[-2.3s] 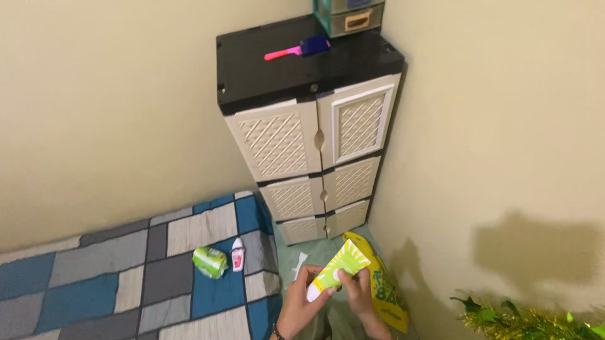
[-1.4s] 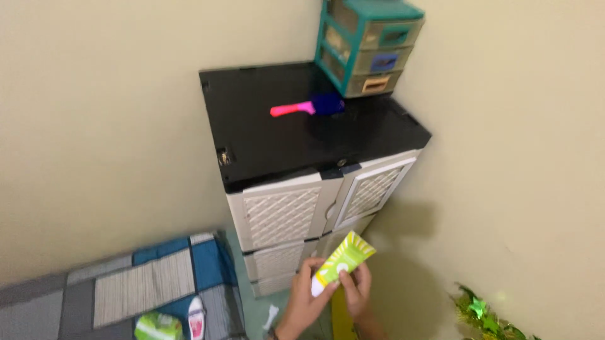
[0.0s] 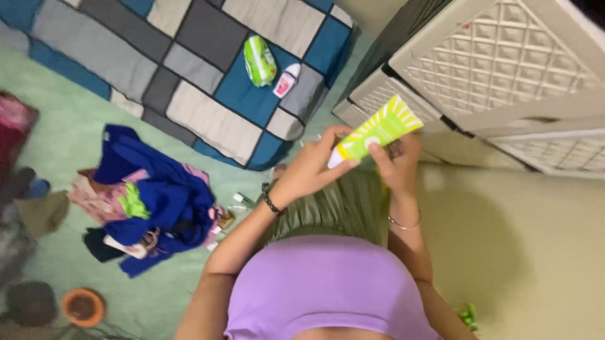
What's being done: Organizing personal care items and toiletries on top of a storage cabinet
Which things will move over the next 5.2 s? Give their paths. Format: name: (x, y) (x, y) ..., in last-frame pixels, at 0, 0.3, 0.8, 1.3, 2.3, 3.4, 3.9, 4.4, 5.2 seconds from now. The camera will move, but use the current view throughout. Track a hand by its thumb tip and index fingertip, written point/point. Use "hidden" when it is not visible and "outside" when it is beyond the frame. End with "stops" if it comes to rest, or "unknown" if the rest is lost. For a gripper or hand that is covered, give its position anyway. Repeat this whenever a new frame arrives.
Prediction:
green and yellow sunscreen tube: (377, 131) (362, 142) (280, 213) (217, 297) (154, 298) (203, 227) (204, 230) (201, 239) (204, 236)
left hand: (355, 162)/(348, 130) (340, 164)/(339, 136) (259, 230)/(256, 218) (185, 337)/(184, 315) (143, 321)/(145, 301) (197, 237)/(198, 231) (197, 240)/(198, 234) (193, 248)/(195, 243) (197, 245)/(199, 240)
right hand: (372, 140)/(378, 126) (367, 152)/(369, 140) (297, 204)/(297, 213) (239, 278)/(246, 279) (212, 267)/(199, 276) (215, 203)/(221, 198) (230, 209)/(231, 202) (227, 207)/(222, 201) (217, 219)/(229, 204)

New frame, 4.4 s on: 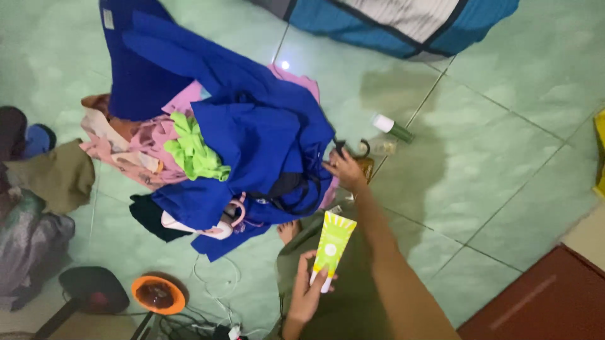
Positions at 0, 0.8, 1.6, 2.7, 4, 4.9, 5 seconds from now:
green and yellow sunscreen tube: (332, 247) (340, 245) (304, 323) hidden hidden hidden hidden
pink cosmetic jar: hidden (331, 183) (360, 302) outside hidden hidden hidden
left hand: (325, 269)/(320, 255) (334, 265)/(331, 252) outside/(312, 335) unknown
right hand: (334, 174)/(324, 164) (322, 195)/(340, 170) outside/(369, 300) unknown

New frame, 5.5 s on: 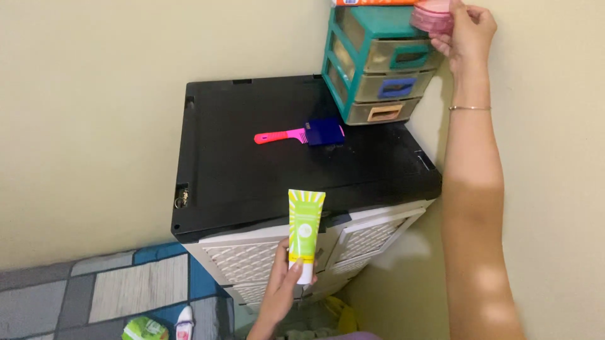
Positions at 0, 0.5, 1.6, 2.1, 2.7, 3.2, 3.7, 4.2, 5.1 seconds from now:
green and yellow sunscreen tube: (304, 232) (309, 230) (344, 219) (361, 199) (390, 44) outside outside (405, 6) hidden
pink cosmetic jar: (434, 16) (427, 11) hidden hidden hidden (399, 42) (399, 42) (399, 42) hidden
left hand: (300, 261)/(300, 238) (303, 255)/(306, 236) (336, 249)/(333, 222) (354, 232)/(345, 190) (387, 77)/(375, 37) (394, 33)/outside (407, 11)/outside (391, 35)/outside outside/(268, 331)
right hand: outside/(462, 7) outside/(452, 9) (350, 240)/(362, 196) (356, 223)/(362, 192) (386, 63)/(396, 27) (402, 15)/outside outside (404, 52)/(417, 34) (271, 334)/(273, 330)

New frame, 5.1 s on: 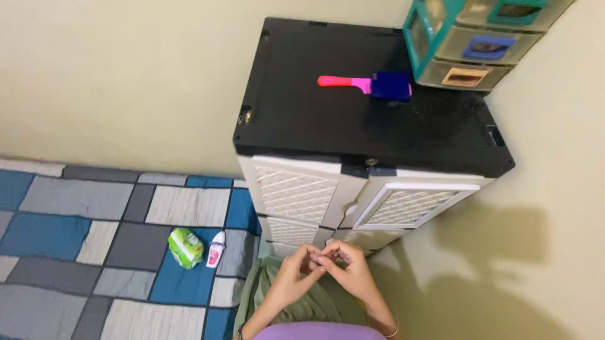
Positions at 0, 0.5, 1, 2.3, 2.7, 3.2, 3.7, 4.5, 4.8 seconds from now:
white Marina lotion bottle with purple hair tie: (216, 250) (216, 250) (216, 250) (216, 250) (216, 250) (216, 250) (242, 245) (240, 248) (234, 247)
green sanitary pad pack: (185, 247) (185, 247) (185, 247) (185, 247) (185, 247) (185, 247) (185, 247) (206, 245) (207, 255)
left hand: (323, 268)/(321, 254) (294, 333)/(290, 327) outside (193, 309)/(191, 304) (203, 271)/(201, 268) (224, 252)/(223, 251) (232, 274)/(231, 274) (213, 255)/(207, 258) (217, 263)/(212, 269)
right hand: (322, 259)/(324, 256) (294, 321)/(293, 311) outside (185, 300)/(188, 301) (196, 263)/(197, 265) (225, 249)/(225, 250) (234, 248)/(240, 246) (235, 254)/(238, 251) (233, 253)/(233, 252)

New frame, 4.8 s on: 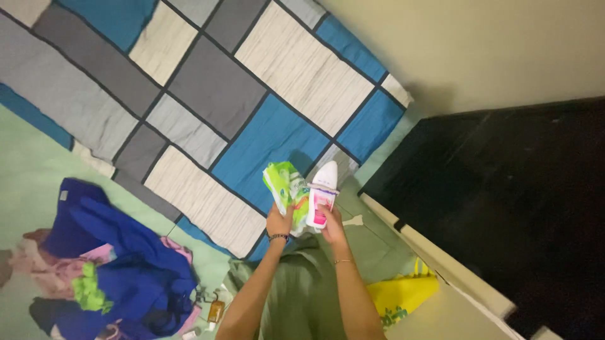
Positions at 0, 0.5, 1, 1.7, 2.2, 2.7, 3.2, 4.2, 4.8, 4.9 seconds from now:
white Marina lotion bottle with purple hair tie: (322, 195) (330, 244) outside outside outside hidden hidden hidden hidden hidden
green sanitary pad pack: (287, 194) (289, 294) outside outside outside hidden hidden hidden hidden hidden
left hand: (293, 204)/(282, 203) (284, 291)/(280, 256) outside outside outside unknown
right hand: (319, 206)/(318, 200) (335, 262)/(329, 243) outside outside outside unknown

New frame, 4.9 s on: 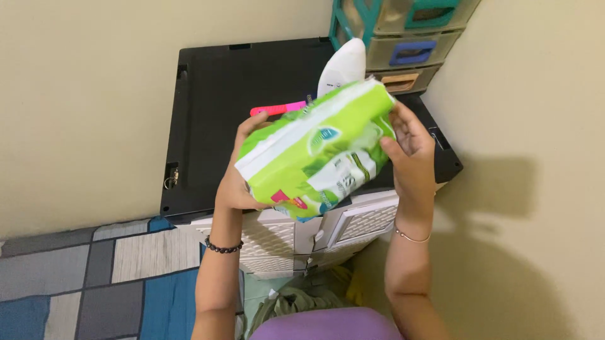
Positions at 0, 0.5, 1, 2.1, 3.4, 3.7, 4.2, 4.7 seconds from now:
green sanitary pad pack: (317, 149) (328, 155) (339, 149) (406, 122) (279, 66) (226, 43) (247, 82) (267, 92)
left hand: (281, 199)/(267, 114) (296, 178)/(249, 126) (292, 117)/(265, 90) (383, 136)/(355, 99) (244, 84)/(175, 43) (188, 23)/(136, 0) (220, 78)/(191, 56) (247, 98)/(224, 79)
right hand: (379, 136)/(391, 100) (391, 138)/(390, 130) (403, 113)/(401, 120) (477, 98)/(467, 98) (334, 92)/(339, 69) (293, 32)/(288, 7) (264, 79)/(271, 79) (287, 88)/(283, 83)

